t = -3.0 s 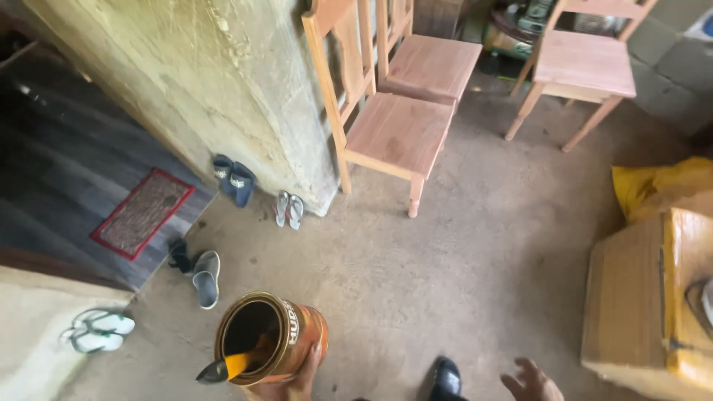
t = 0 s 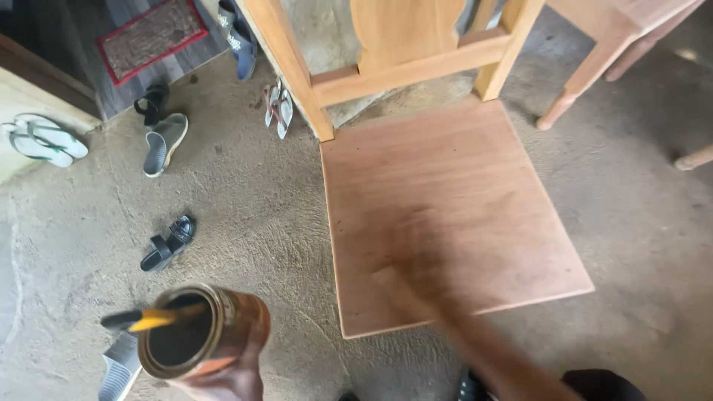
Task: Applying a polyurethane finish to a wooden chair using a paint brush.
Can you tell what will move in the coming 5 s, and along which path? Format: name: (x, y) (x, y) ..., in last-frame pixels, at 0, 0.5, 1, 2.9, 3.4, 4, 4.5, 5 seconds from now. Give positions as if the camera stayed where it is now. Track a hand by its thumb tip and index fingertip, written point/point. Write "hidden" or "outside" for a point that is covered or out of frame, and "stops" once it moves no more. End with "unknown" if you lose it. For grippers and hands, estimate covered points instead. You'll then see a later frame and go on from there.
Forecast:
orange can of polyurethane: hidden hidden (210, 312) hidden hidden (236, 313) stops
yellow-handled paint brush: hidden hidden (172, 307) hidden hidden (205, 303) (194, 309) (202, 304)
right hand: (392, 260)/(427, 221) (434, 190)/(446, 143) (332, 308)/(321, 260) (411, 136)/(428, 98) (333, 150)/(339, 121) (448, 267)/(470, 222) (412, 310)/(383, 263) (564, 245)/(578, 219)

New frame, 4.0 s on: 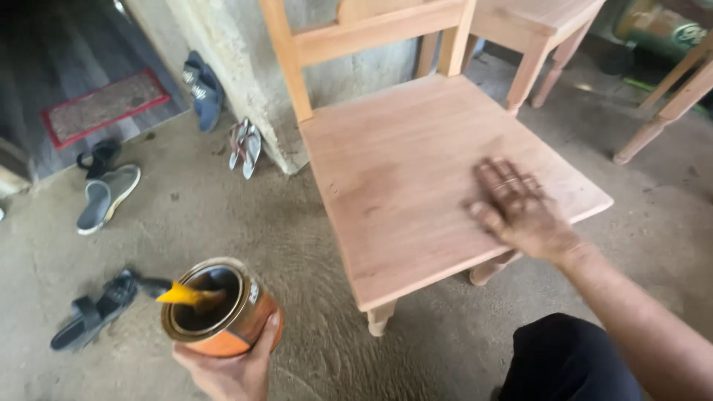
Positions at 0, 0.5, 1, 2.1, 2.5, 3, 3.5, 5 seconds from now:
orange can of polyurethane: (222, 309) (213, 309) (217, 309) (286, 313) (281, 314) (287, 309) (276, 311) (242, 300)
yellow-handled paint brush: (182, 294) (168, 294) (177, 293) (281, 291) (294, 291) (316, 320) (297, 333) (437, 219)
left hand: (272, 326)/(191, 326) (271, 316)/(186, 319) (270, 314)/(189, 315) (317, 333)/(234, 303) (312, 326)/(232, 299) (318, 335)/(242, 298) (316, 329)/(241, 295) (291, 316)/(193, 311)
right hand: (468, 217)/(477, 171) (439, 275)/(397, 227) (571, 179)/(574, 157) (282, 305)/(276, 282) (296, 309)/(285, 283) (343, 355)/(317, 317) (320, 342)/(302, 301) (431, 225)/(434, 217)

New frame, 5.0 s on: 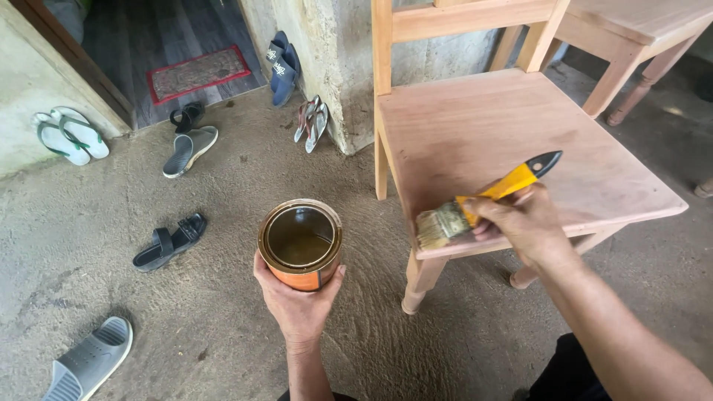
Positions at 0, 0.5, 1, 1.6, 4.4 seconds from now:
orange can of polyurethane: (301, 245) (301, 242) (296, 262) (291, 251) hidden
yellow-handled paint brush: (488, 198) hidden hidden (512, 195) (601, 185)
left hand: (340, 268)/(260, 246) (332, 272)/(253, 251) (318, 284)/(264, 256) (331, 272)/(251, 252) unknown

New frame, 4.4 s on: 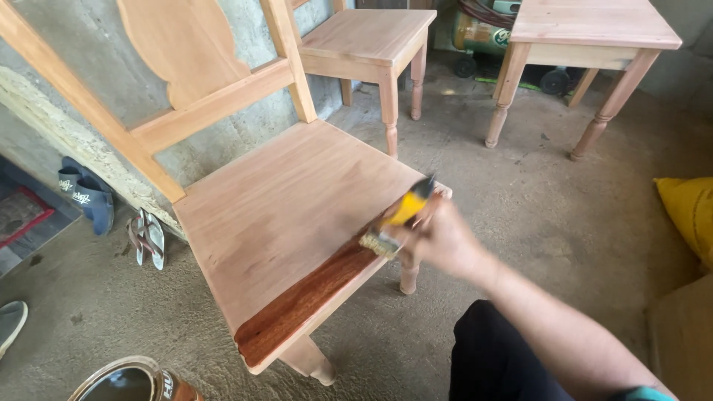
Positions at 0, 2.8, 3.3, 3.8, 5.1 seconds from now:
yellow-handled paint brush: (402, 215) (500, 244) (430, 308) (450, 287) (416, 331)
right hand: (399, 222)/(395, 216) (493, 238)/(498, 240) (419, 299)/(428, 295) (431, 279)/(443, 275) (388, 331)/(397, 321)

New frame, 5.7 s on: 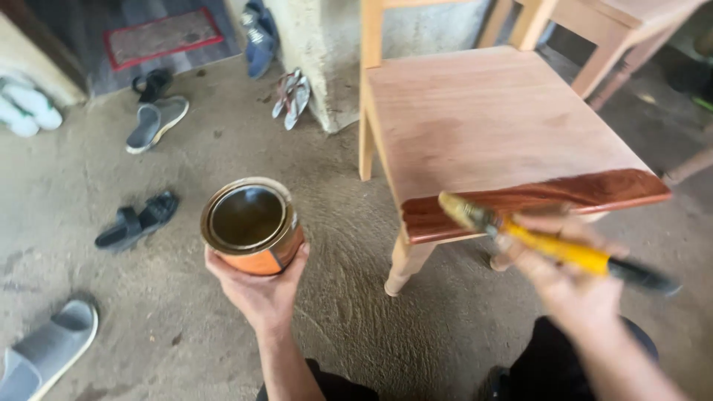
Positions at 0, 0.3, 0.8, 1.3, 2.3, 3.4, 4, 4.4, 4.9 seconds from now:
orange can of polyurethane: (253, 226) (239, 227) (218, 234) (210, 237) (213, 235) (226, 234) (235, 227) (241, 226) (242, 224)
yellow-handled paint brush: (540, 242) (415, 222) (370, 201) (372, 151) (391, 223) (394, 128) (380, 91) (373, 66) (374, 90)
left hand: (304, 245)/(216, 232) (293, 245)/(199, 240) (274, 246)/(187, 244) (268, 245)/(184, 246) (269, 243)/(183, 246) (280, 243)/(189, 246) (284, 237)/(204, 237) (285, 235)/(212, 233) (285, 232)/(214, 231)
right hand: (500, 243)/(508, 225) (436, 222)/(414, 215) (377, 220)/(391, 211) (381, 163)/(387, 156) (407, 223)/(411, 221) (390, 141)/(400, 136) (381, 104)/(390, 95) (375, 78)/(381, 68) (381, 103)/(388, 94)

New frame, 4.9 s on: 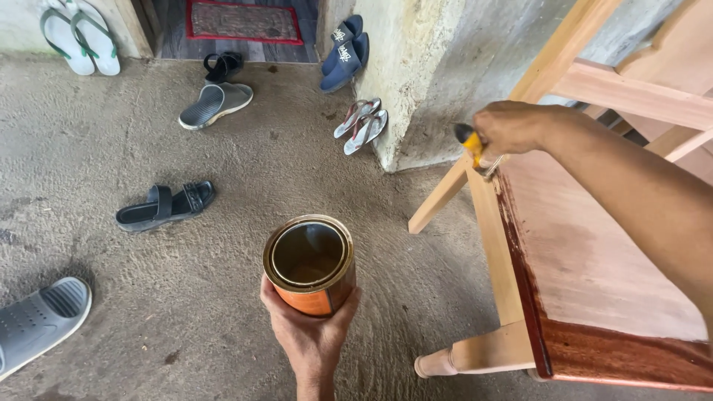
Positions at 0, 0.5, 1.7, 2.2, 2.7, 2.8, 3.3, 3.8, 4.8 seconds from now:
yellow-handled paint brush: (476, 149) (466, 154) (477, 143) (510, 256) (486, 203) (484, 175) (488, 193) (479, 136) (554, 116)
right hand: (478, 164)/(490, 158) (478, 178)/(487, 170) (475, 158)/(485, 149) (518, 257)/(507, 247) (472, 206)/(486, 202) (473, 193)/(484, 190) (481, 191)/(494, 187) (471, 152)/(483, 147) (537, 117)/(540, 117)

